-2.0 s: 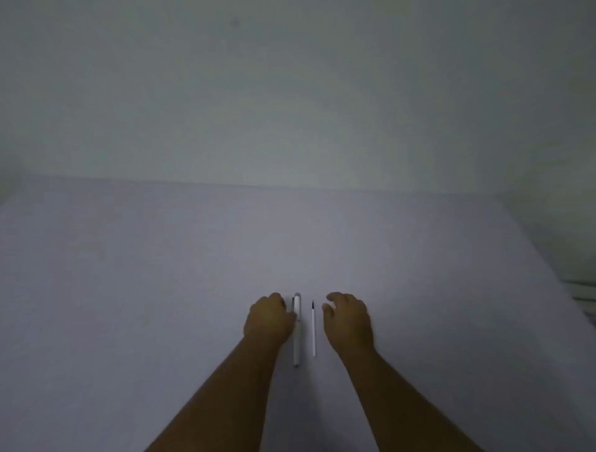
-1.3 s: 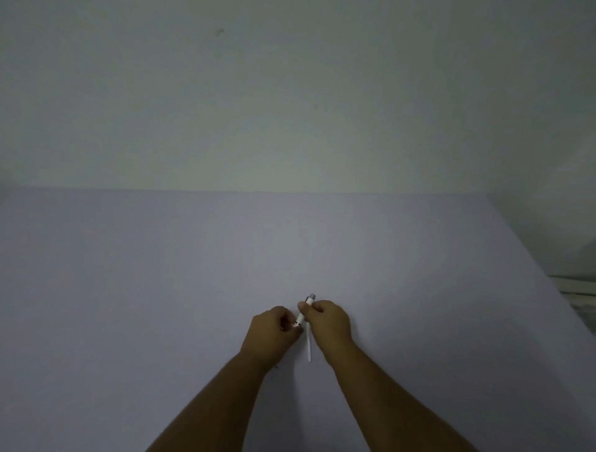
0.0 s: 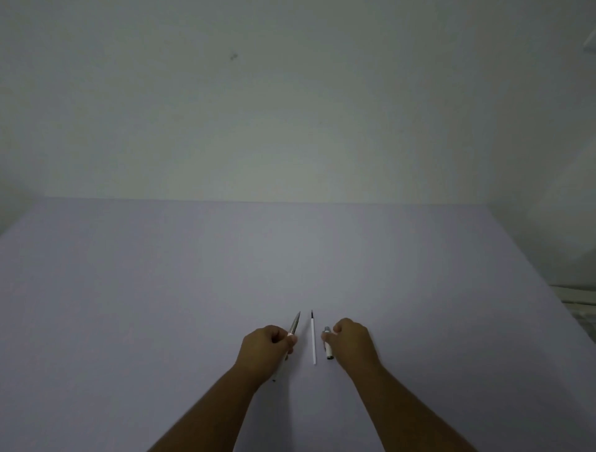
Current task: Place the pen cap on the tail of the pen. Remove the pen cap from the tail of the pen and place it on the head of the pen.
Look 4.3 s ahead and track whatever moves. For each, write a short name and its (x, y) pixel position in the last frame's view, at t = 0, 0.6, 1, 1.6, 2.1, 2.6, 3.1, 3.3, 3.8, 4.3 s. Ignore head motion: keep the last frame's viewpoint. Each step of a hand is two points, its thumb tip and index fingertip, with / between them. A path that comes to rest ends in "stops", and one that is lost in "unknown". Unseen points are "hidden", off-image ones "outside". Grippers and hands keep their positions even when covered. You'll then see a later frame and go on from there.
white pen barrel: (285, 354) hidden hidden hidden (307, 305) (309, 303) (314, 302) (310, 306) (303, 313) (296, 319)
clear refill with dark ink: hidden hidden hidden hidden hidden hidden (322, 293) (323, 294) (327, 279) (345, 344)
silver pen tip section: (295, 322) (311, 310) (313, 303) (323, 295) (313, 296) (317, 293) (334, 278) (334, 277) (340, 279) hidden
left hand: (293, 333)/(293, 345) (302, 314)/(310, 332) (303, 305)/(310, 325) (309, 302)/(317, 319) (308, 297)/(315, 313) (309, 295)/(317, 312) (316, 297)/(322, 312) (312, 297)/(324, 302) (305, 297)/(313, 304) (297, 316)/(303, 321)
right hand: (325, 330)/(332, 337) (306, 304)/(303, 311) (310, 299)/(307, 300) (314, 296)/(311, 290) (313, 286)/(312, 292) (316, 280)/(314, 282) (331, 278)/(334, 264) (332, 274)/(334, 259) (335, 268)/(336, 273) (338, 323)/(349, 328)

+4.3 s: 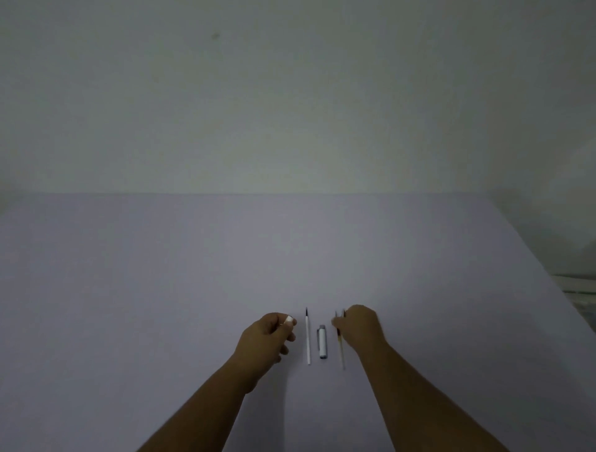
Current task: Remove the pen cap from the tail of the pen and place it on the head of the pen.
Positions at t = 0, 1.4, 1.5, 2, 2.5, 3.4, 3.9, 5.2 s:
white pen barrel: (289, 321) (283, 333) (285, 336) (300, 333) stops
white pen refill: (308, 336) (307, 304) (311, 307) (307, 324) (306, 321) hidden hidden hidden
silver pen tip section: hidden (331, 284) (334, 288) (319, 309) (336, 305) (312, 322) stops
left hand: (289, 317)/(296, 322) (287, 336)/(289, 337) (289, 338)/(291, 340) (301, 335)/(304, 336) (300, 334)/(306, 330) (303, 337)/(302, 340) (303, 331)/(302, 334) (307, 332)/(304, 336)
right hand: (333, 320)/(345, 327) (322, 283)/(317, 294) (324, 285)/(320, 296) (311, 312)/(308, 323) (327, 296)/(324, 299) (303, 314)/(310, 321) (305, 304)/(310, 316) (309, 303)/(308, 318)

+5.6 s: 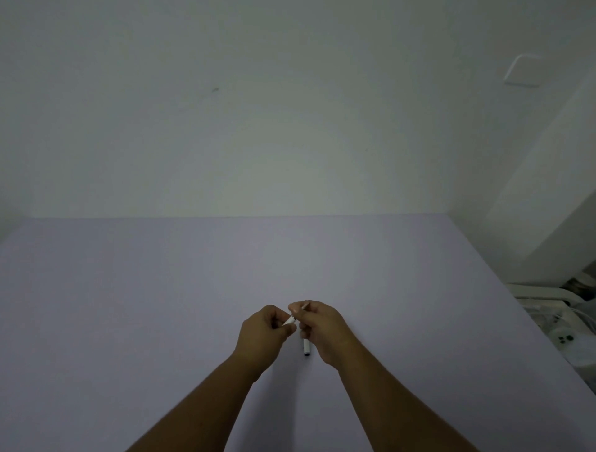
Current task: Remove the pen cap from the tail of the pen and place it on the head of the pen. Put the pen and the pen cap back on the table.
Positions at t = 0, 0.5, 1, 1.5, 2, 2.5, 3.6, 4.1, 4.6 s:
white pen barrel: (289, 322) (290, 322) (289, 323) (286, 323) (280, 344) (279, 348) (284, 353) (286, 350) (296, 350)
white pen cap: (306, 345) (306, 345) (306, 345) (306, 345) (306, 343) (299, 324) (292, 310) (290, 309) (292, 316)
clear refill with dark ink: (323, 341) (323, 341) (323, 341) (323, 341) (323, 341) (323, 341) (323, 341) (323, 341) (319, 317)
silver pen tip section: (301, 310) (303, 311) (303, 312) (295, 310) (281, 311) (282, 314) hidden hidden hidden
left hand: (291, 321)/(288, 323) (294, 320)/(289, 322) (291, 319)/(288, 321) (289, 324)/(288, 322) (285, 332)/(285, 328) (285, 338)/(286, 334) (286, 339)/(293, 336) (286, 335)/(290, 334) (297, 337)/(291, 336)
right hand: (291, 304)/(288, 312) (290, 301)/(297, 318) (289, 306)/(295, 320) (302, 293)/(304, 309) (307, 328)/(311, 329) (297, 315)/(298, 325) (285, 309)/(287, 311) (301, 302)/(297, 313) (322, 334)/(325, 337)

